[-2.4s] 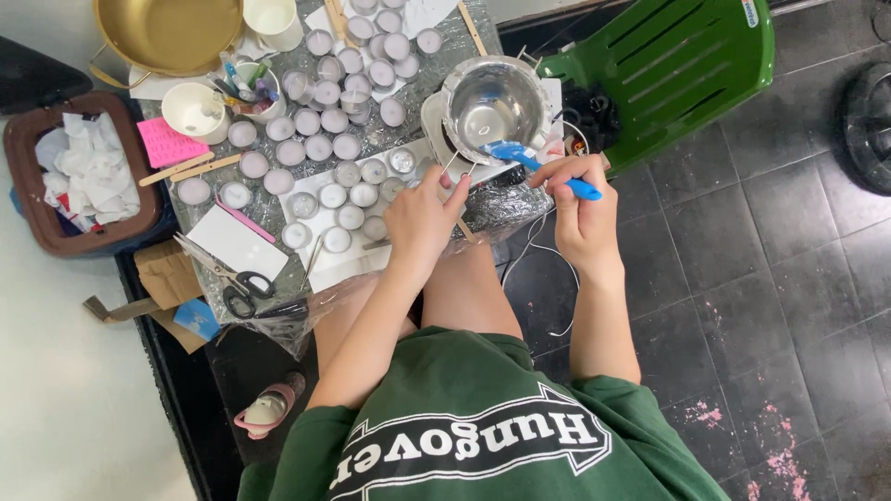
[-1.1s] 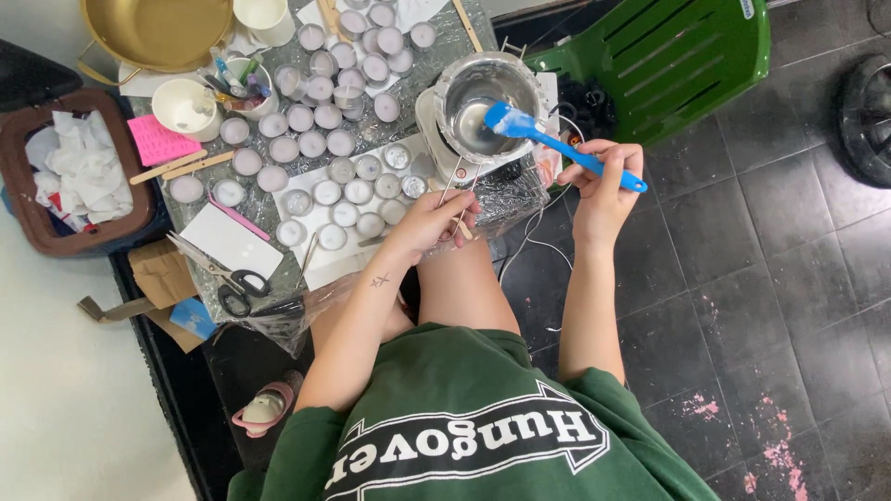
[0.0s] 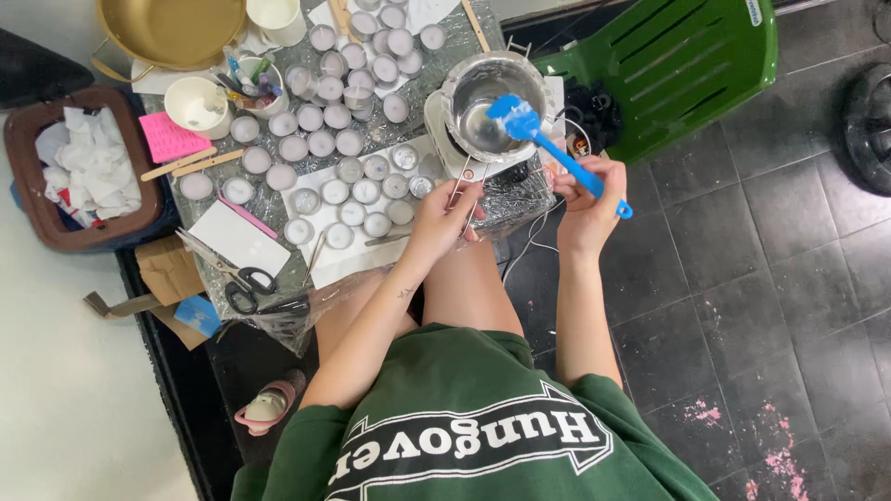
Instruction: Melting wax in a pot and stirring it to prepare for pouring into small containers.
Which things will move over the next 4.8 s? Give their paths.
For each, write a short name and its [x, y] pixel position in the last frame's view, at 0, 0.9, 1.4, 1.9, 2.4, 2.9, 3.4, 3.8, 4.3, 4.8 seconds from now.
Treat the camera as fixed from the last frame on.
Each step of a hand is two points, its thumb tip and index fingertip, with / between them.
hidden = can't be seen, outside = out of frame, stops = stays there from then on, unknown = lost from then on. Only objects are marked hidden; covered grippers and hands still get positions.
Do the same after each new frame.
blue silicone spatula: [560, 154] [460, 161] [451, 171] [467, 170] [474, 173] [487, 180] [467, 167] [479, 171] [484, 176] [477, 159]
wooden craft stick: [469, 228] [482, 226] [488, 224] [545, 185] [506, 137] [531, 129] [525, 109] [514, 135] [519, 112] [541, 110]
left hand: [477, 188]/[482, 194] [468, 188]/[480, 203] [447, 188]/[462, 208] [461, 191]/[470, 211] [470, 190]/[473, 214] [480, 202]/[484, 228] [465, 187]/[468, 210] [468, 187]/[477, 212] [474, 199]/[480, 221] [467, 195]/[456, 198]
right hand: [618, 169]/[592, 169] [486, 251]/[508, 239] [496, 238]/[499, 237] [563, 201]/[562, 201] [536, 162]/[533, 159] [555, 146]/[551, 139] [552, 132]/[555, 134] [538, 152]/[543, 149] [543, 138]/[541, 134] [563, 134]/[562, 135]

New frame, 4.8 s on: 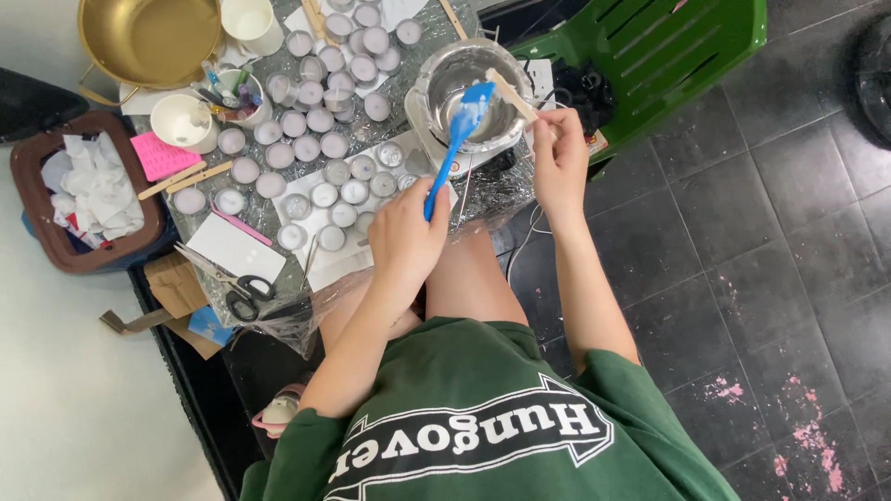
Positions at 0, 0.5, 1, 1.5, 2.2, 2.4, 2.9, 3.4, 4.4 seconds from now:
wooden craft stick: [515, 97] [509, 111] [480, 134] [472, 126] [480, 128] [477, 123] [481, 108] [480, 126] [479, 125]
left hand: [445, 190]/[435, 194] [444, 189]/[435, 187] [448, 185]/[442, 181] [445, 181]/[443, 175] [445, 183]/[440, 182] [445, 184]/[443, 178] [450, 189]/[444, 190] [452, 186]/[446, 183] [444, 178]/[441, 175]
right hand: [539, 120]/[538, 121] [530, 128]/[531, 129] [514, 153]/[511, 153] [510, 152]/[502, 139] [512, 150]/[515, 153] [511, 146]/[505, 137] [510, 130]/[511, 130] [511, 145]/[516, 152] [512, 143]/[513, 143]

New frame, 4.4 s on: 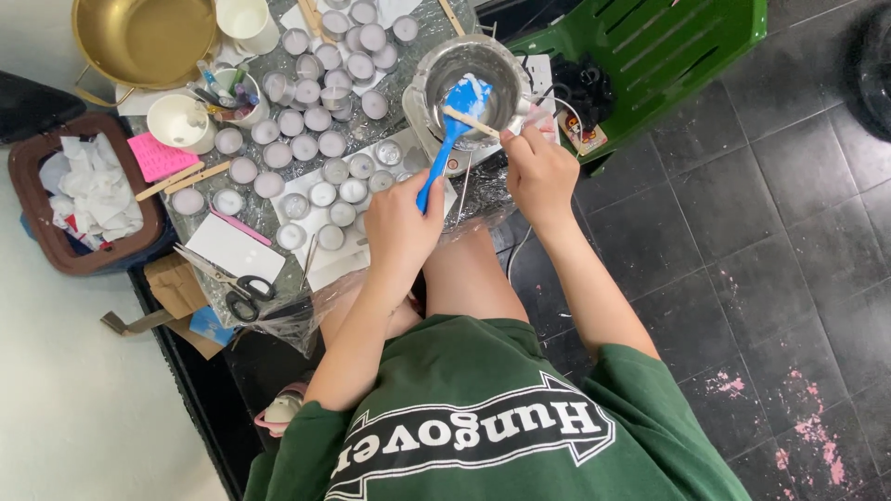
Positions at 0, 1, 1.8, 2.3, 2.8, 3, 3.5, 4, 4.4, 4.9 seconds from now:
blue silicone spatula: [447, 145] [451, 149] [440, 135] [441, 136] [438, 123] [445, 125] [451, 127] [457, 136] stops
wooden craft stick: [475, 124] [479, 120] [499, 94] [510, 101] [523, 107] [509, 115] [484, 107] [486, 110] [496, 100] [505, 122]
left hand: [440, 179]/[437, 176] [442, 183]/[439, 180] [429, 177]/[420, 164] [431, 176]/[423, 162] [425, 167]/[415, 153] [432, 171]/[419, 153] [435, 174]/[426, 153] [440, 179]/[431, 162] stops
right hand: [508, 142]/[509, 142] [509, 136]/[523, 148] [523, 117]/[528, 122] [524, 124]/[533, 127] [541, 125]/[548, 122] [529, 137]/[539, 133] [515, 126]/[520, 128] [515, 129]/[520, 130] [523, 120]/[528, 122] [533, 140]/[543, 145]

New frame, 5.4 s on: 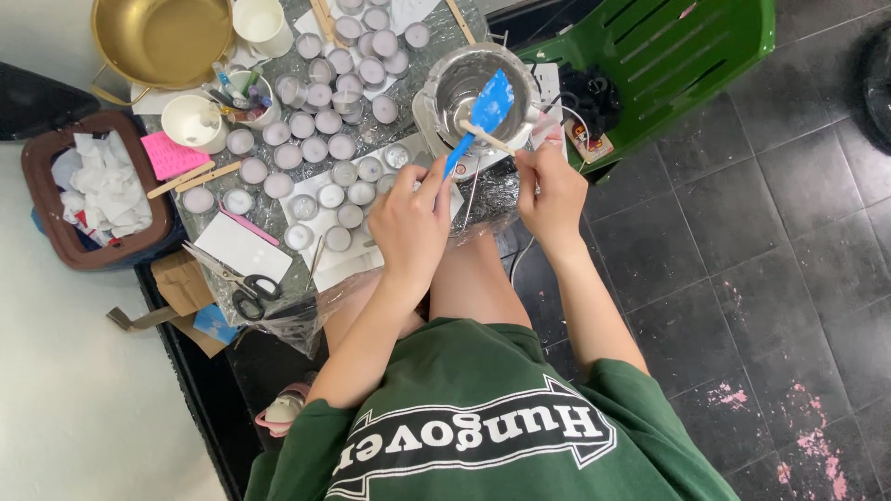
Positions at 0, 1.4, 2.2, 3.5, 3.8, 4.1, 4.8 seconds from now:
blue silicone spatula: [469, 138] [451, 141] [450, 139] [465, 139] stops
wooden craft stick: [491, 141] [516, 110] [538, 120] [505, 131] [490, 130] [495, 119] [502, 116]
left hand: [446, 179]/[443, 161] [435, 176]/[432, 161] [433, 175]/[431, 166] [446, 175]/[462, 183] stops
right hand: [520, 157]/[525, 159] [537, 138]/[546, 142] [551, 138]/[558, 142] [530, 152]/[536, 154] [517, 151]/[526, 163] [524, 141]/[527, 148] [531, 138]/[538, 142]

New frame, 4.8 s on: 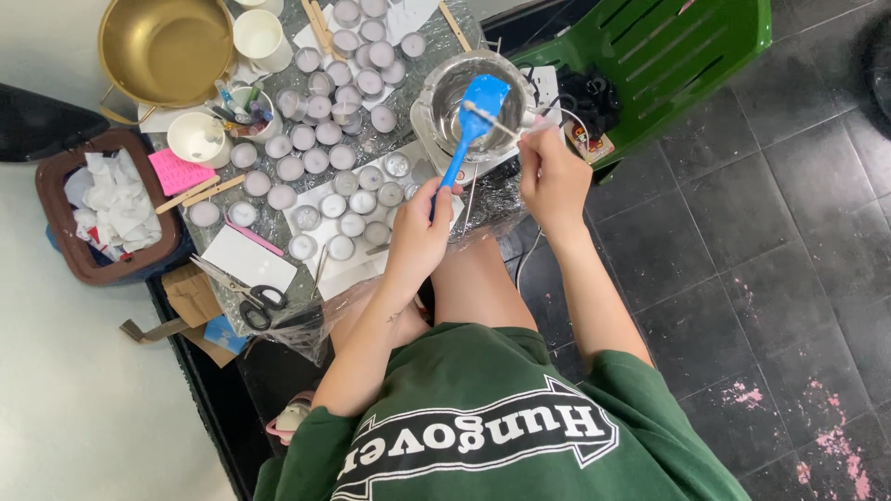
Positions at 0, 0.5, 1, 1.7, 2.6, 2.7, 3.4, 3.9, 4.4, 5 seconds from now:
blue silicone spatula: [461, 150] [440, 157] [427, 157] [425, 165] [415, 166] [414, 195] [413, 273] [417, 254] [414, 221] [403, 212]
wooden craft stick: [494, 121] [519, 113] [523, 130] [531, 132] [526, 136] [534, 128] [487, 120] [491, 120] [489, 122] [488, 114]
left hand: [448, 190]/[458, 189] [428, 199]/[436, 200] [418, 200]/[421, 193] [415, 207]/[419, 203] [402, 215]/[401, 195] [395, 241]/[389, 214] [390, 302]/[384, 286] [399, 290]/[392, 270] [401, 259]/[392, 239] [395, 250]/[385, 231]
right hand: [524, 142]/[530, 145] [544, 137]/[549, 142] [545, 142]/[549, 141] [557, 146]/[553, 139] [561, 150]/[567, 145] [575, 140]/[570, 133] [498, 117]/[498, 112] [500, 117]/[501, 111] stops

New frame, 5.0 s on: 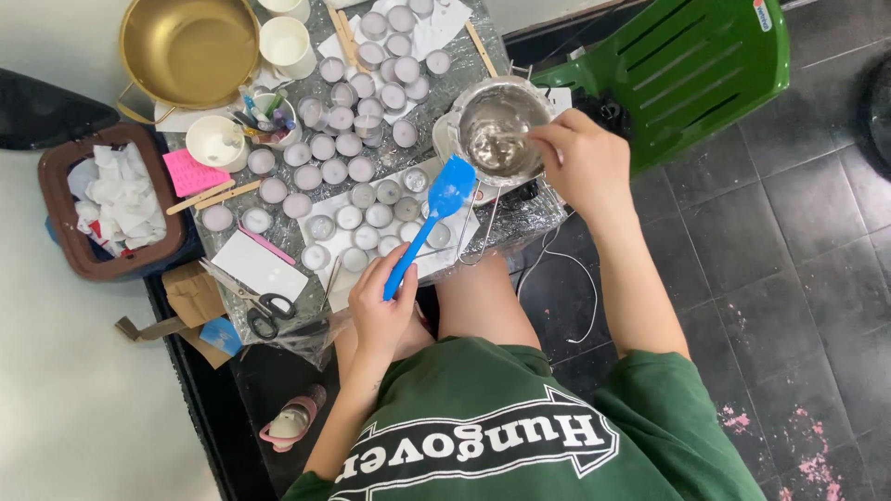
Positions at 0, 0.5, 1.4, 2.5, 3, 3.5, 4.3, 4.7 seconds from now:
blue silicone spatula: [425, 228] [415, 216] [423, 201] [435, 214] [434, 220] [448, 224] [414, 216] [417, 219]
wooden craft stick: [518, 139] [507, 147] [526, 153] [536, 159] [542, 162] [538, 152] [568, 228] [496, 220]
left hand: [413, 265]/[405, 245] [403, 250]/[396, 231] [410, 236]/[403, 217] [419, 251]/[412, 230] [420, 258]/[411, 237] [434, 262]/[427, 240] [404, 259]/[396, 239] [406, 262]/[398, 242]
right hand: [535, 142]/[531, 135] [523, 159]/[518, 151] [570, 155]/[564, 145] [574, 182]/[573, 170] [579, 186]/[573, 182] [574, 181]/[572, 171] [608, 234]/[607, 234] [528, 223]/[529, 220]

